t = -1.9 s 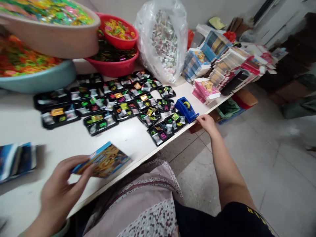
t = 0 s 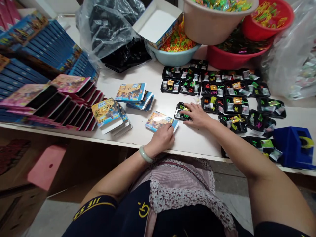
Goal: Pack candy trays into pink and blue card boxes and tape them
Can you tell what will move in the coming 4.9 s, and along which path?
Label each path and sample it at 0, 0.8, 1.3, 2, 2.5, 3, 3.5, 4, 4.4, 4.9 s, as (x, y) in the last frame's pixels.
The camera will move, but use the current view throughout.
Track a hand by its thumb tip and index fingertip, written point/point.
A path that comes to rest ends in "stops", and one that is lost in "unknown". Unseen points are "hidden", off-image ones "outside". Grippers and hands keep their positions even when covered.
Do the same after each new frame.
blue printed card box: (161, 122) (159, 121) (165, 122) (166, 124) (166, 123) (166, 122) (167, 122) (168, 124) (171, 124) (172, 126)
black candy tray: (185, 112) (186, 118) (184, 132) (183, 131) (185, 131) (185, 132) (188, 132) (188, 133) (186, 131) (186, 133)
left hand: (172, 135)/(173, 134) (166, 126)/(162, 130) (172, 129)/(165, 131) (177, 132)/(172, 135) (177, 132)/(174, 133) (177, 131)/(173, 133) (179, 132)/(175, 134) (180, 133)/(177, 136) (184, 135)/(180, 138) (183, 136)/(178, 138)
right hand: (184, 123)/(180, 112) (187, 128)/(179, 122) (186, 141)/(179, 135) (183, 142)/(177, 135) (182, 143)/(177, 136) (182, 143)/(176, 135) (180, 142)/(175, 136) (190, 141)/(187, 139) (186, 137)/(185, 137) (191, 135)/(186, 133)

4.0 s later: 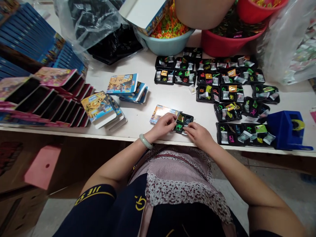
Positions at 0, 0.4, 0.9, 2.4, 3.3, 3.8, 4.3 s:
blue printed card box: (163, 116) (167, 116) (167, 117) (134, 73) (121, 81) stops
left hand: (176, 124)/(172, 126) (179, 126)/(175, 128) (178, 126)/(173, 129) (146, 96)/(142, 100) (95, 110)/(80, 103) unknown
right hand: (186, 131)/(183, 129) (182, 128)/(181, 128) (186, 125)/(182, 123) (146, 99)/(147, 100) (186, 124)/(185, 124) (310, 134)/(314, 136) (309, 138)/(303, 142)

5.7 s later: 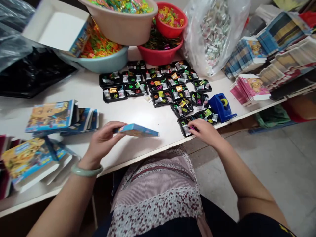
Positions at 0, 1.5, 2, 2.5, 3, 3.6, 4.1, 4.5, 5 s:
blue printed card box: (139, 131) (132, 134) (130, 136) (130, 134) (130, 134) (129, 134) (131, 134) (135, 133) (134, 142)
black candy tray: (188, 126) (166, 131) (155, 135) (155, 134) (154, 134) (154, 133) (158, 134) (159, 134) (143, 135)
left hand: (124, 133)/(124, 126) (145, 142)/(145, 145) (143, 139)/(140, 144) (147, 137)/(144, 141) (146, 138)/(143, 140) (146, 137)/(143, 140) (148, 137)/(145, 140) (152, 137)/(150, 141) (130, 133)/(130, 135)
right hand: (187, 131)/(184, 128) (168, 141)/(159, 135) (158, 145)/(148, 141) (155, 144)/(149, 136) (155, 144)/(149, 140) (155, 144)/(147, 138) (159, 142)/(155, 138) (160, 138)/(159, 140) (150, 137)/(144, 129)

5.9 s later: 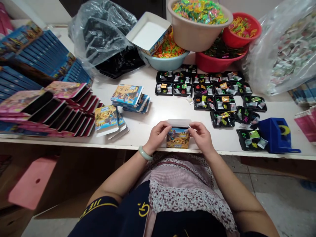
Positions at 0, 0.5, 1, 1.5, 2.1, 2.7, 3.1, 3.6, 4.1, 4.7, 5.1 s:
blue printed card box: (178, 136) (177, 137) (178, 140) (178, 136) (188, 124) (189, 125) (191, 125) (191, 126) (197, 130) (176, 119) (167, 108)
blue tape dispenser: (276, 135) (276, 135) (276, 135) (276, 135) (276, 135) (269, 125) (262, 130) stops
left hand: (171, 127)/(170, 129) (170, 132)/(173, 127) (171, 142)/(176, 138) (172, 133)/(173, 127) (182, 124)/(185, 118) (184, 125)/(187, 119) (185, 126)/(190, 120) (184, 126)/(189, 120) (192, 131)/(200, 123) (172, 110)/(173, 107) (137, 127)/(135, 118)
right hand: (189, 129)/(188, 127) (187, 133)/(187, 129) (187, 142)/(185, 139) (191, 138)/(190, 130) (278, 140)/(295, 134) (279, 138)/(277, 137) (280, 139)/(273, 139) (278, 143)/(272, 147) (214, 137)/(209, 132) (186, 128)/(186, 117) (172, 126)/(172, 116)

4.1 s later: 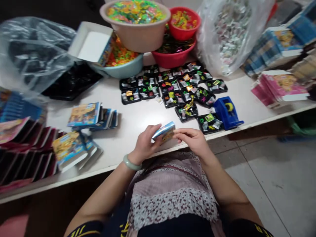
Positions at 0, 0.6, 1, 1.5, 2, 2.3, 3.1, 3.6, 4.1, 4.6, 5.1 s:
blue printed card box: (164, 133) (148, 127) (136, 118) stops
blue printed card box: (70, 150) (70, 150) (70, 150) (76, 156) (135, 143) (162, 130) (167, 131) (168, 134) (156, 124) (147, 139) (143, 137)
left hand: (160, 136)/(163, 126) (140, 120)/(141, 116) (103, 151)/(97, 143) (72, 155)/(53, 156) (127, 146)/(110, 129) (154, 135)/(150, 126) (159, 134)/(161, 126) (166, 136)/(170, 123) (146, 129)/(144, 119) (126, 143)/(134, 134) (140, 149)/(147, 142)
right hand: (178, 135)/(175, 132) (159, 132)/(157, 121) (148, 135)/(145, 124) (141, 155)/(137, 152) (171, 144)/(166, 142) (242, 117)/(239, 114) (239, 121)/(239, 126) (174, 134)/(171, 126) (180, 131)/(178, 123) (189, 117)/(186, 116) (210, 109)/(207, 110)

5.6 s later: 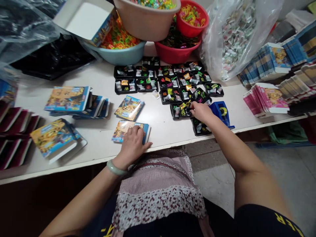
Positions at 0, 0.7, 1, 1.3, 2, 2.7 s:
black candy tray: (182, 110) (170, 114) (167, 119) (157, 134) (153, 133) (152, 132)
left hand: (150, 142)/(144, 135) (140, 141)/(138, 146) (137, 139)/(134, 144) (137, 136)/(134, 142) (143, 136)/(140, 140) (141, 134)/(138, 139)
right hand: (192, 110)/(191, 108) (171, 124)/(165, 116) (168, 129)/(161, 122) (161, 144)/(152, 139) (152, 144)/(148, 137) (149, 142)/(146, 136)

